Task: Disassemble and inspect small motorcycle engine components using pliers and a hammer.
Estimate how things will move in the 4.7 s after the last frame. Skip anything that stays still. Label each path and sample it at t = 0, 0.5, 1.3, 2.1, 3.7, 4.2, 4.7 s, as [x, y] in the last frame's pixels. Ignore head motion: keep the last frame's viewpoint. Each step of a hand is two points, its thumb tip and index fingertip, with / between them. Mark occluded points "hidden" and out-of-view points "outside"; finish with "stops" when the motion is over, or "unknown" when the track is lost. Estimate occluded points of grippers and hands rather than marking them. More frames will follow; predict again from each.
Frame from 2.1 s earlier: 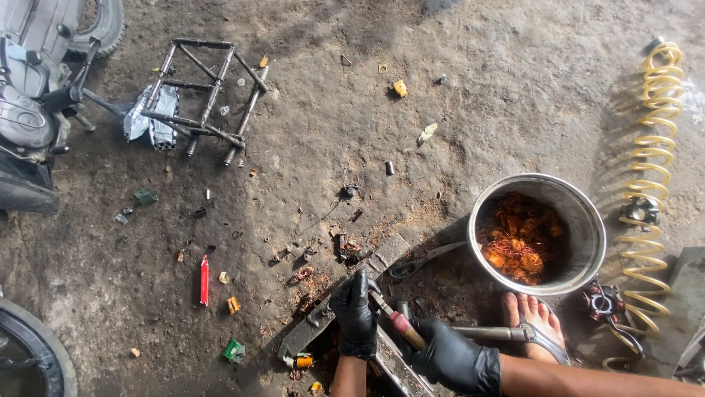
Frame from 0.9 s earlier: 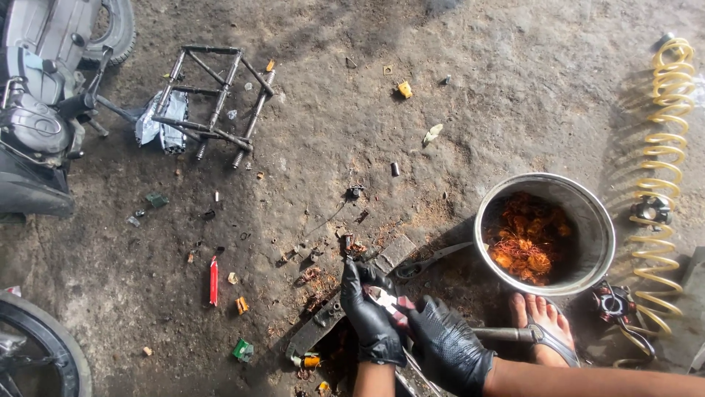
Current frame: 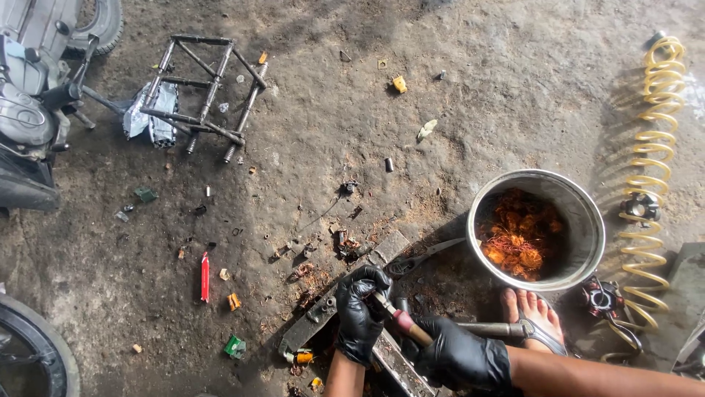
red-handled pliers: [401, 318] [402, 307] [411, 320] [408, 315] [402, 329] [412, 311] [416, 302]
small copper-wound stator coil: [373, 291] [379, 269] [379, 294] [378, 283] [365, 300] [364, 282] [374, 276]
left hand: [369, 280]/[382, 284] [370, 263]/[377, 259] [374, 278]/[387, 292] [369, 271]/[383, 293] [350, 277]/[367, 294] [340, 262]/[353, 267] [350, 262]/[368, 273]
right hand: [404, 339]/[414, 354] [404, 344]/[405, 333] [424, 346]/[418, 352] [420, 350]/[415, 338] [428, 377]/[417, 388] [420, 310]/[430, 346] [405, 290]/[403, 283]

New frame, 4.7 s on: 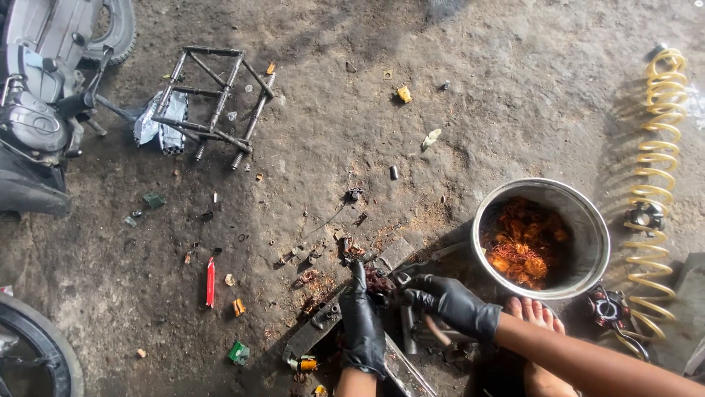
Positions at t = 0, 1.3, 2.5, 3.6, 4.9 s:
red-handled pliers: [420, 309] [412, 311] [335, 231] [320, 328] [293, 370]
small copper-wound stator coil: [378, 282] [383, 278] [271, 346] [232, 358] [245, 363]
left hand: [354, 268]/[372, 279] [372, 276]/[375, 269] [261, 325]/[282, 308] [227, 363]/[229, 336] [258, 381]/[249, 349]
right hand: [409, 297]/[406, 290] [399, 298]/[401, 295] [362, 278]/[339, 248] [315, 349]/[314, 335] [286, 396]/[285, 377]

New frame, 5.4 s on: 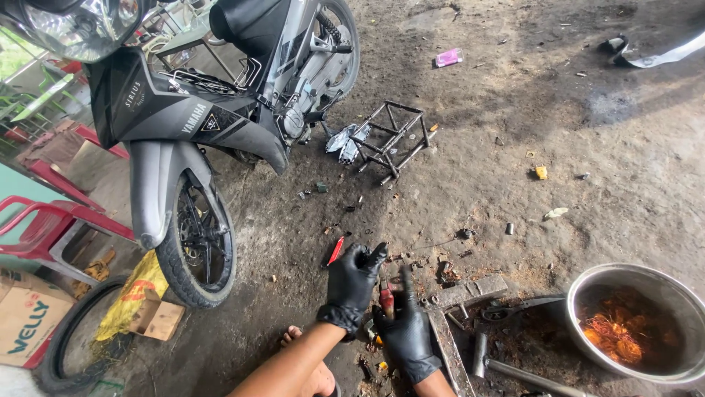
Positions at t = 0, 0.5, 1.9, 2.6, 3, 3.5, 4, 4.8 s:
red-handled pliers: [387, 299] [387, 306] [375, 325] [381, 316] [380, 311] [381, 319] [382, 317] [387, 323]
left hand: [384, 251]/[372, 264] [380, 256]/[376, 279] [378, 251]/[375, 277] [379, 243]/[381, 274] [374, 239]/[378, 255] [382, 251]/[388, 271] [376, 250]/[378, 270] [383, 301]/[380, 261]
right hand: [376, 307]/[402, 271] [377, 320]/[374, 315] [368, 347]/[361, 336] [371, 333]/[365, 316] [375, 313]/[367, 314] [366, 321]/[371, 306] [375, 312]/[370, 323] [385, 331]/[375, 317]

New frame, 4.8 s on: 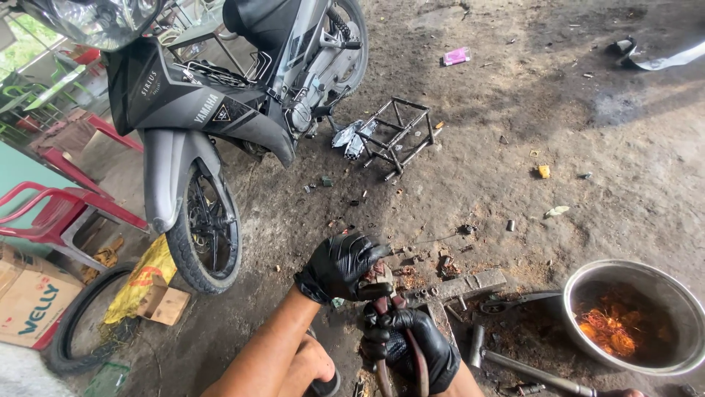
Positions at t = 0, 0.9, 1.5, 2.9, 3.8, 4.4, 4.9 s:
red-handled pliers: [390, 307] [394, 294] [409, 291] [507, 310] stops
small copper-wound stator coil: [377, 271] [379, 259] [379, 251] [402, 274] [377, 266] [410, 279] [415, 276]
left hand: [387, 287]/[385, 247] [366, 239]/[387, 249] [376, 240]/[382, 229] [402, 267]/[399, 268] [374, 240]/[384, 260] [407, 288]/[410, 269] [405, 280]/[411, 264]
right hand: [388, 314]/[379, 301] [388, 294]/[382, 302] [404, 297]/[399, 300] [401, 283]/[392, 289] [424, 277]/[420, 302] [419, 269]/[409, 277] [420, 278]/[413, 274]

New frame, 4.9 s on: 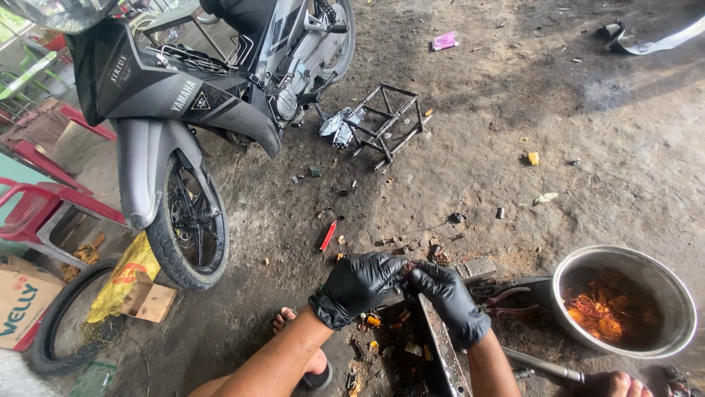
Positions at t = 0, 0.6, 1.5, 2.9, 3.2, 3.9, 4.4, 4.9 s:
small copper-wound stator coil: [407, 271] [412, 262] [404, 271] [393, 260] [394, 262] [393, 263] stops
left hand: [396, 277]/[403, 260] [408, 270]/[409, 258] [403, 266]/[406, 252] [391, 258]/[395, 235] [383, 248]/[394, 237] [386, 253]/[386, 242] [392, 253]/[394, 247] [386, 248]/[390, 248]
right hand: [412, 273]/[405, 268] [420, 270]/[417, 260] [413, 266]/[401, 266] [407, 270]/[399, 258] [398, 272]/[394, 262] [404, 273]/[397, 262] [408, 273]/[403, 264] [513, 318]/[514, 302]

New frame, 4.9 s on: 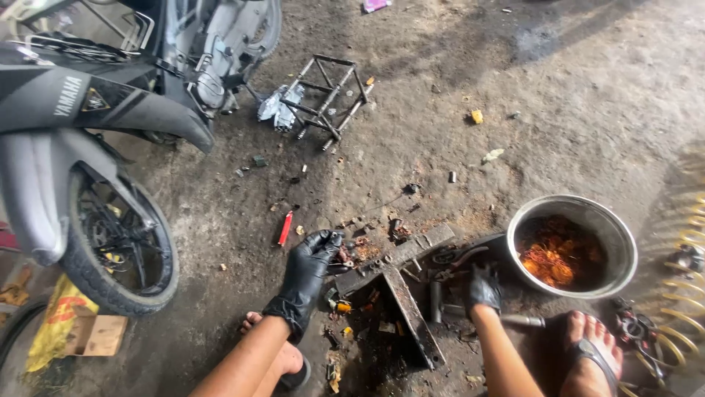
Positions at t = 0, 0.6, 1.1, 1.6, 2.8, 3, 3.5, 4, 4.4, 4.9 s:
red-handled pliers: [456, 266] [426, 232] [357, 257] [351, 259] [351, 273] [349, 269] [344, 266] stops
small copper-wound stator coil: [343, 257] [340, 246] [329, 241] [328, 240] [324, 249] stops
left hand: [337, 239]/[342, 237] [336, 235]/[340, 223] [326, 229]/[331, 219] [327, 232]/[330, 218] [321, 236]/[332, 226] [316, 229]/[328, 221] [320, 230]/[325, 221] [314, 231]/[326, 224] [313, 231]/[325, 224] [321, 236]/[328, 226]
right hand: [475, 277]/[475, 262] [422, 243]/[424, 244] [355, 286]/[355, 266] [361, 280]/[352, 246] [352, 279]/[346, 281] [352, 280]/[346, 271] [352, 292]/[345, 256] [348, 284]/[346, 261] [344, 278]/[342, 269] [356, 257]/[348, 257]

